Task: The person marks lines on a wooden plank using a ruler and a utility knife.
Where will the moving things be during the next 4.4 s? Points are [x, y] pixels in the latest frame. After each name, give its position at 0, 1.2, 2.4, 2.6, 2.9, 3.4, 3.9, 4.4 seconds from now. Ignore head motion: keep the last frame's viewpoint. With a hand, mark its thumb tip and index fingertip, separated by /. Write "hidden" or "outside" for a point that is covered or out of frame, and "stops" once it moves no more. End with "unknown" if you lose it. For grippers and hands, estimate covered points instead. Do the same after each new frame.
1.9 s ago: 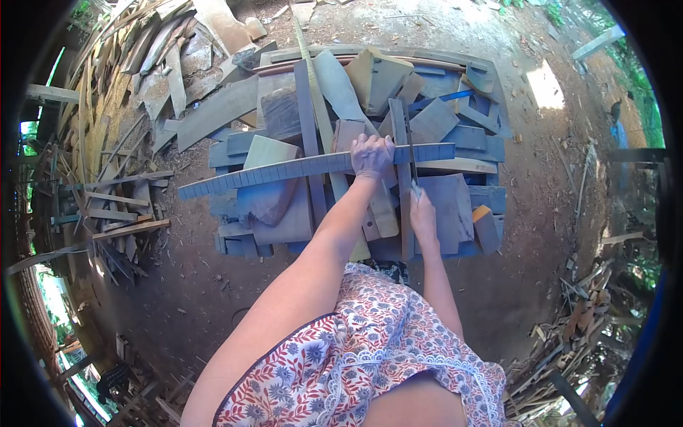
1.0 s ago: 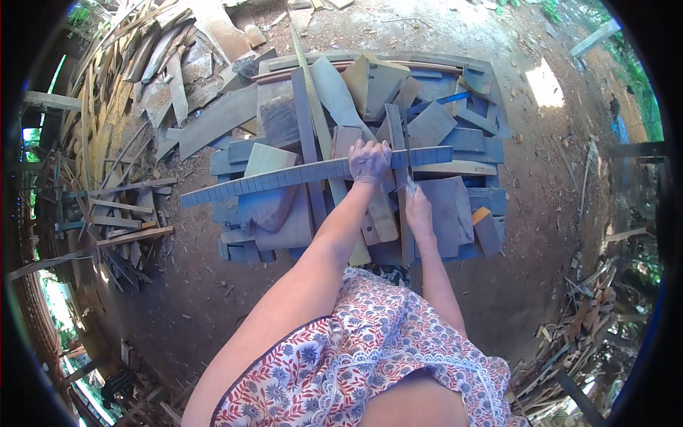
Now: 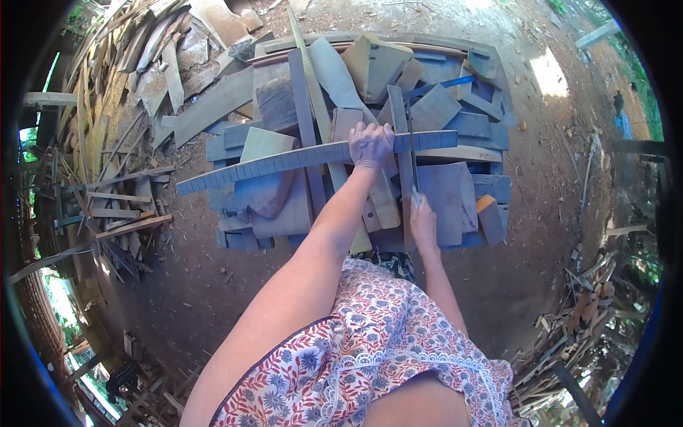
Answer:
small hand saw: [413, 162] [414, 160] [414, 153] [412, 151] [413, 142] [413, 153] stops
right hand: [413, 199]/[415, 195] [413, 196]/[415, 194] [413, 191]/[417, 188] [411, 188]/[414, 186] [413, 177]/[416, 176] [412, 190]/[415, 188] [413, 199]/[414, 197] [414, 193]/[416, 191]

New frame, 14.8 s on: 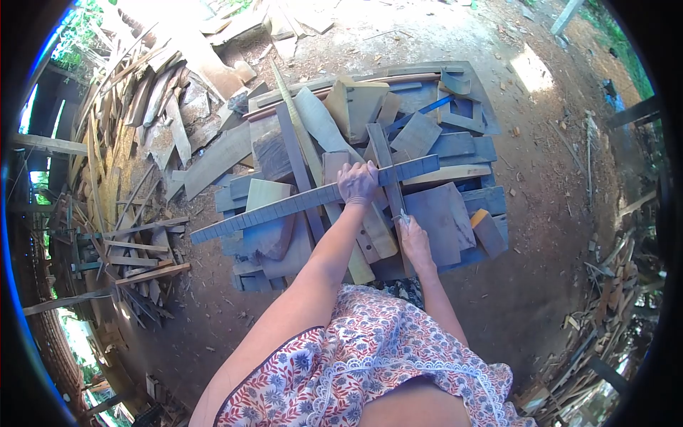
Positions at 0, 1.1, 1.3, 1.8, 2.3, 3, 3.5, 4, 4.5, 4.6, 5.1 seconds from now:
small hand saw: [398, 187] [400, 191] [401, 200] [402, 201] [401, 198] [400, 190] [402, 199] [402, 198] [402, 199] [402, 194] [402, 200]
right hand: [402, 221]/[404, 221] [404, 228]/[406, 228] [404, 236]/[406, 236] [405, 238]/[408, 238] [403, 233]/[406, 232] [404, 226]/[407, 227] [405, 235]/[407, 235] [404, 234]/[406, 235] [405, 235]/[407, 235] [405, 230]/[407, 229] [405, 235]/[407, 236]

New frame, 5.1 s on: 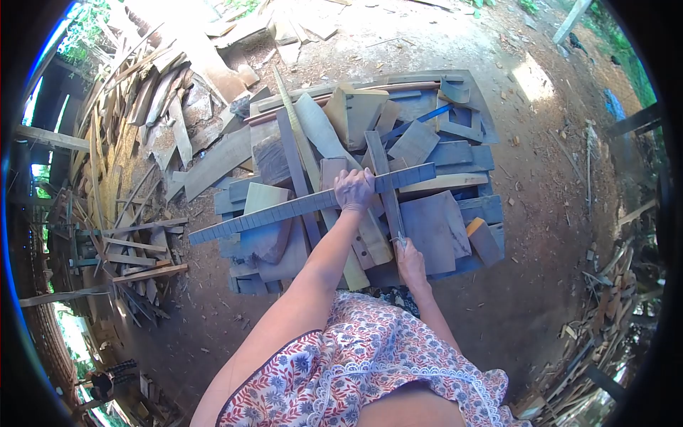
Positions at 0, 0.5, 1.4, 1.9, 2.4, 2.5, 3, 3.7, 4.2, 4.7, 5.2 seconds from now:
small hand saw: [398, 207] [397, 197] [395, 185] [394, 184] [394, 187] [394, 187] [395, 188] [398, 185] [390, 191] [390, 190] [385, 185]
right hand: [399, 242]/[402, 243] [401, 232]/[403, 233] [399, 219]/[401, 219] [398, 219]/[401, 220] [397, 221]/[400, 224] [396, 221]/[400, 223] [395, 220]/[400, 223] [400, 218]/[403, 217] [398, 222]/[401, 222] [395, 224]/[400, 224] [390, 217]/[396, 218]

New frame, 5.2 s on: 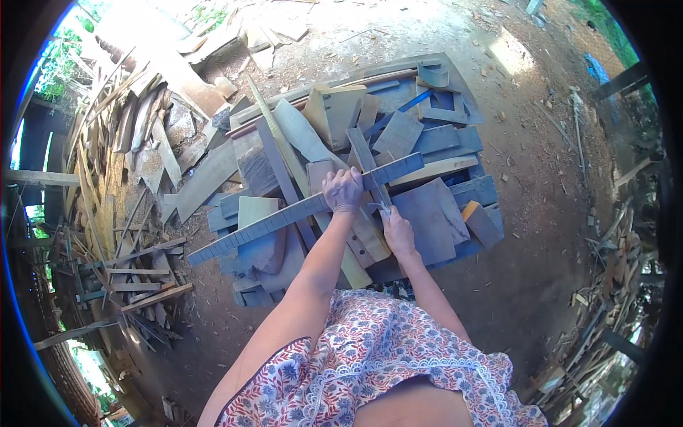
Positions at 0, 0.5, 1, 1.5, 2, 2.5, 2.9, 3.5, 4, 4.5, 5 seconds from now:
small hand saw: [374, 181] [371, 183] [379, 185] [375, 188] [376, 190] [376, 191] [376, 192] [374, 186] [379, 196] [379, 194] [383, 206]
right hand: [383, 214]/[388, 213] [382, 216]/[387, 215] [387, 216]/[391, 215] [385, 219]/[390, 218] [384, 219]/[388, 218] [386, 222]/[390, 220] [385, 226]/[390, 223] [386, 219]/[391, 219] [389, 231]/[395, 231] [389, 226]/[395, 226] [394, 238]/[398, 238]

